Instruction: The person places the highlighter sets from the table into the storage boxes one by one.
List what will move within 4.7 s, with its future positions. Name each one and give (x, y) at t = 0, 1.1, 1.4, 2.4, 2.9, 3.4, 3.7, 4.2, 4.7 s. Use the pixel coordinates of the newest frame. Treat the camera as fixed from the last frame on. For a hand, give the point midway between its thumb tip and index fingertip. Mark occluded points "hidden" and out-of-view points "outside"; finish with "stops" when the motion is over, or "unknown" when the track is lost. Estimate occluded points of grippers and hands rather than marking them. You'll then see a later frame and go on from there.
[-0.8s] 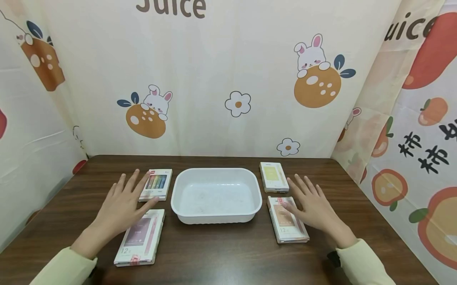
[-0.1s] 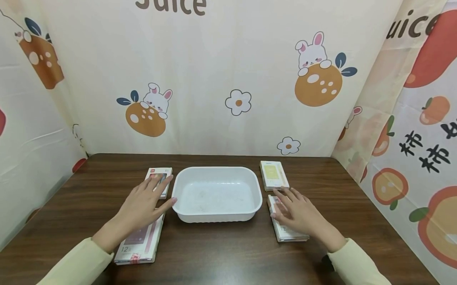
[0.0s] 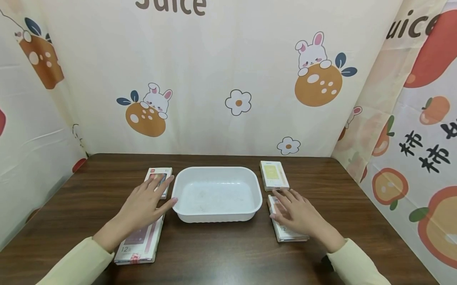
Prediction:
white highlighter box with orange panel: (288, 219) (288, 219) (288, 219) (288, 217) (288, 214) (288, 206) (287, 199) (277, 189) (262, 184)
left hand: (173, 189) (181, 194) (181, 194) unknown
right hand: (273, 204) (268, 210) (269, 210) (269, 209) (269, 206) (270, 196) (268, 190) (258, 180) (243, 176)

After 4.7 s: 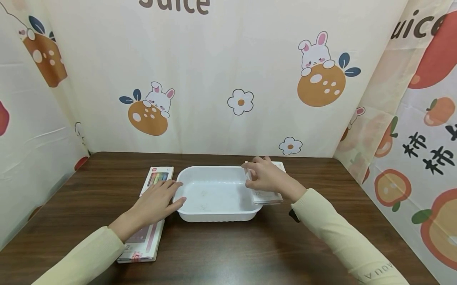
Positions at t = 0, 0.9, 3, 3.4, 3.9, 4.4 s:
white highlighter box with orange panel: (264, 184) (245, 180) (237, 195) stops
right hand: (244, 176) (227, 173) (221, 190) (221, 190) (223, 187) (228, 180)

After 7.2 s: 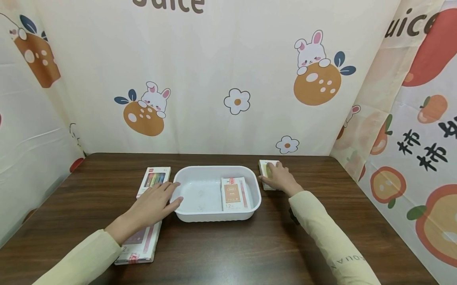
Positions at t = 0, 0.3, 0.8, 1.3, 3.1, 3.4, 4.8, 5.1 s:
white highlighter box with yellow panel: (273, 174) (273, 174) (273, 175) (273, 174) (262, 169) (255, 171) (236, 186) (237, 189)
right hand: (264, 171) (264, 172) (265, 172) (265, 172) (255, 167) (248, 171) (228, 188) (229, 191)

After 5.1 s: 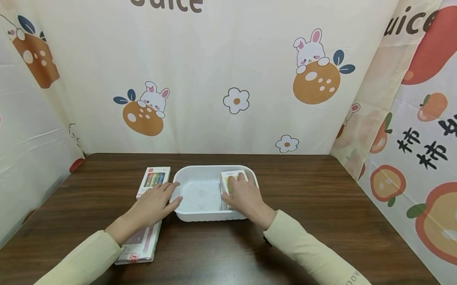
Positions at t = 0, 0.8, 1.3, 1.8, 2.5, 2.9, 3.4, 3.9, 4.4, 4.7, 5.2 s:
right hand: (228, 190) (227, 191) (228, 189) (234, 178) (250, 173) (253, 175) stops

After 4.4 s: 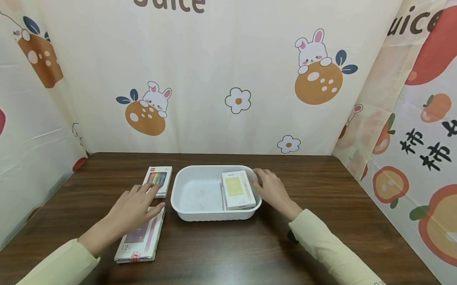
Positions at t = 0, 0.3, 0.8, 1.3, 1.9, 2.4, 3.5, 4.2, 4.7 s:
white highlighter box with purple panel: (141, 234) (141, 234) (141, 233) (141, 233) (141, 234) (140, 233) (138, 207) (159, 200) (176, 193)
left hand: (160, 197) (162, 206) (164, 214) (163, 215) (161, 216) (160, 215) (159, 193) (178, 186) (194, 180)

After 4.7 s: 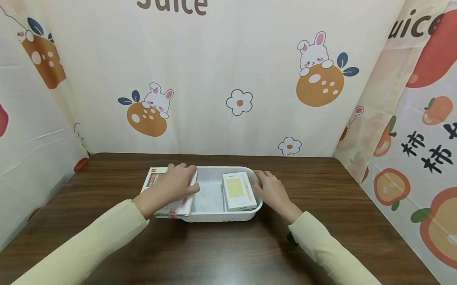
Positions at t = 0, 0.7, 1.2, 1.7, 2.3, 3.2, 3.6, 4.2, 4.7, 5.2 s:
white highlighter box with purple panel: (178, 194) (192, 185) (198, 190) (199, 194) stops
left hand: (195, 181) (208, 172) (211, 178) (213, 184) (214, 187) (214, 188) (212, 187) (210, 182) (204, 172) (193, 167)

